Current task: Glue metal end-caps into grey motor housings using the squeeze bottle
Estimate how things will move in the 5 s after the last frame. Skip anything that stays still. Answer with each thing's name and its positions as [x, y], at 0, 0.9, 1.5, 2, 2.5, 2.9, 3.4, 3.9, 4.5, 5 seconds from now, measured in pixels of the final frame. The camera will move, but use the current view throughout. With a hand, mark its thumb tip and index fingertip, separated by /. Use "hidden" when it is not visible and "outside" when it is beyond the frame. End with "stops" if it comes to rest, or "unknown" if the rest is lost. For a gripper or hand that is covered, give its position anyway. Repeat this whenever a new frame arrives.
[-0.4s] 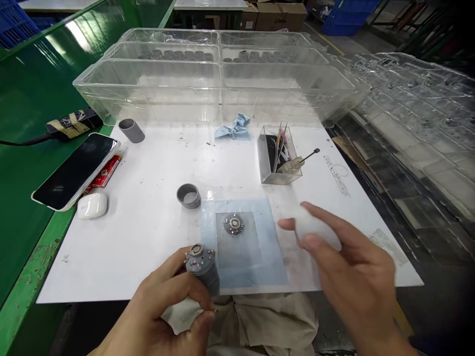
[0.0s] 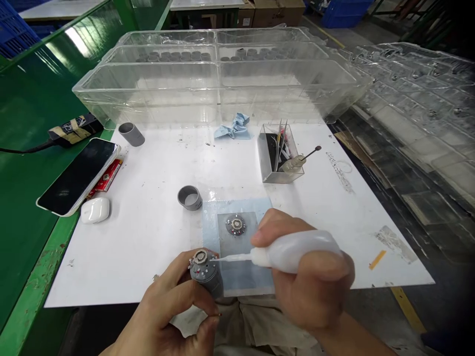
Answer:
white squeeze bottle: [298, 252] [284, 255] [328, 244] [361, 235] [358, 183] [350, 184] stops
grey motor housing with metal cap: [206, 271] [206, 272] [206, 271] [206, 270] [215, 252] [226, 260] [229, 269] [231, 285] [229, 289] [229, 290]
tiny metal pin: hidden hidden hidden hidden hidden [237, 296] [267, 296] [252, 277] hidden hidden
left hand: [210, 311]/[215, 321] [208, 312]/[217, 323] [208, 313]/[216, 322] [208, 308]/[210, 324] [217, 283]/[217, 291] [232, 289]/[232, 300] [238, 301]/[249, 315] [227, 307]/[220, 253] [223, 310]/[229, 263] [221, 311]/[230, 263]
right hand: [311, 257]/[257, 244] [280, 265]/[250, 253] unknown

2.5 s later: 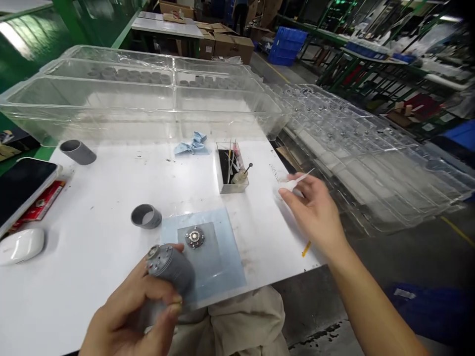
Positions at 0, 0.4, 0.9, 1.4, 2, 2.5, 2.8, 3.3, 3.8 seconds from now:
grey motor housing with metal cap: [171, 268] [179, 274] [180, 282] [185, 298] [182, 303] [182, 303] [183, 305] [171, 308] [166, 313]
tiny metal pin: hidden [190, 308] [211, 299] [200, 285] hidden hidden hidden hidden hidden
left hand: [172, 300]/[172, 308] [185, 301]/[186, 313] [191, 312]/[198, 322] [184, 322]/[175, 268] [179, 327]/[182, 276] [177, 329]/[183, 276] [173, 331]/[182, 279] [168, 336]/[173, 275] [168, 331]/[174, 284]
right hand: [284, 191]/[295, 176] [211, 318]/[204, 315] [220, 298]/[214, 305] [209, 288]/[202, 287] [205, 292]/[195, 290] [205, 295]/[193, 291] [209, 297]/[195, 289] [194, 310]/[185, 310] [189, 317]/[183, 316]

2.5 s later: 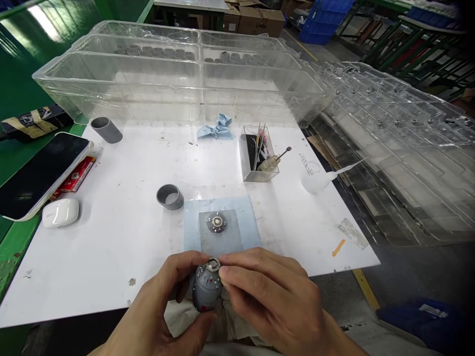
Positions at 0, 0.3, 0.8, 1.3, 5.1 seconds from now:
grey motor housing with metal cap: [207, 285] [208, 286] [196, 288] [193, 292] hidden
left hand: [200, 307]/[208, 259] [196, 309]/[207, 262] [191, 312]/[196, 256] [193, 308]/[197, 265] unknown
right hand: [231, 280]/[221, 276] [235, 284]/[224, 274] [221, 294]/[214, 293] [216, 300]/[211, 298] [291, 158]/[302, 140]

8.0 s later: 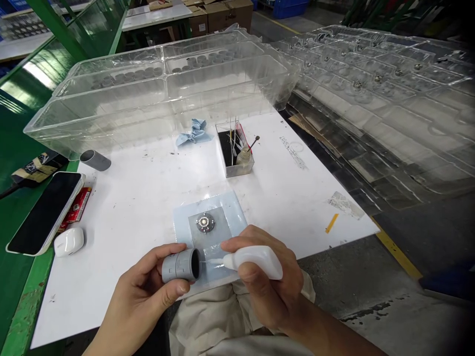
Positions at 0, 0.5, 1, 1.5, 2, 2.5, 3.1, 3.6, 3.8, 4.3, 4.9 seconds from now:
white squeeze bottle: [255, 261] [257, 261] [252, 256] [257, 253] [259, 260] [252, 265] [260, 253] [259, 247] [258, 246] [257, 247] [262, 242]
left hand: [184, 274]/[180, 247] [190, 272]/[182, 248] [188, 274]/[180, 251] [187, 279]/[181, 253] [180, 273]/[180, 263] [184, 276]/[183, 265] [189, 274]/[185, 249] [186, 283]/[186, 260] [185, 285]/[185, 263] [185, 283]/[184, 261] [183, 284]/[181, 295]
right hand: [242, 268]/[223, 252] [246, 268]/[226, 250] [238, 260]/[223, 247] [247, 257]/[227, 251] [246, 266]/[228, 249] [234, 274]/[222, 252] [250, 259]/[230, 253] [246, 254]/[229, 244] [246, 248]/[228, 252] [244, 246]/[228, 251] [251, 244]/[234, 243]

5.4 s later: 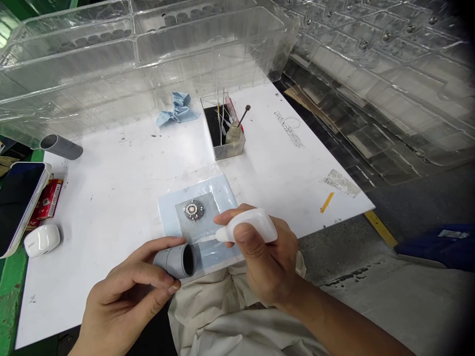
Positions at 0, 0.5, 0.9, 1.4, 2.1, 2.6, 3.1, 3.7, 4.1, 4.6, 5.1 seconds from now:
white squeeze bottle: [249, 226] [246, 227] [250, 227] [248, 225] [245, 226] [251, 237] [233, 238] [234, 234] [234, 235] [244, 231] [300, 122]
open grey motor housing: [175, 261] [173, 261] [171, 263] [173, 263] [171, 266] [168, 267] [168, 267] [167, 266] [168, 266] [168, 265] [165, 257]
left hand: [174, 276]/[171, 292] [172, 275]/[169, 291] [177, 272]/[170, 242] [176, 275]/[171, 255] [173, 278]/[165, 263] [166, 273]/[160, 278] [166, 271]/[156, 279] [165, 271]/[156, 278] [165, 272]/[154, 279] [165, 271]/[155, 278] [172, 273]/[163, 239]
right hand: [234, 225]/[217, 225] [232, 224]/[217, 234] [239, 230]/[222, 229] [238, 226]/[220, 226] [231, 222]/[216, 235] [237, 244]/[216, 244] [214, 245]/[208, 258] [214, 240]/[205, 251] [214, 241]/[206, 251] [235, 233]/[217, 235] [289, 126]/[290, 117]

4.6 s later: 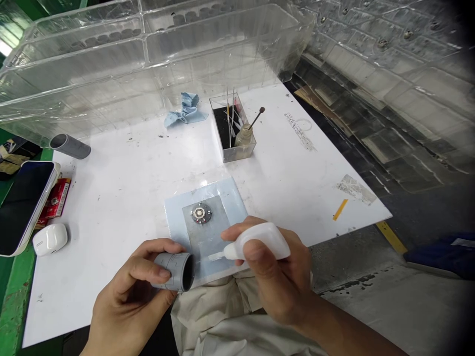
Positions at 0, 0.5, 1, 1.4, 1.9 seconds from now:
white squeeze bottle: [260, 243] [313, 126] [294, 126] stops
open grey motor housing: [174, 271] [171, 262] [161, 254] stops
round metal end-cap: [201, 214] [201, 214] [201, 214] [197, 214] [195, 242]
left hand: [171, 276]/[161, 285] [178, 279]/[169, 243] [152, 259]/[160, 236] [161, 262]/[160, 235] [158, 264]/[161, 235]
right hand: [248, 244]/[227, 243] [302, 129]/[302, 120] [267, 179]/[265, 169] [196, 217]/[194, 211] [204, 246]/[191, 239]

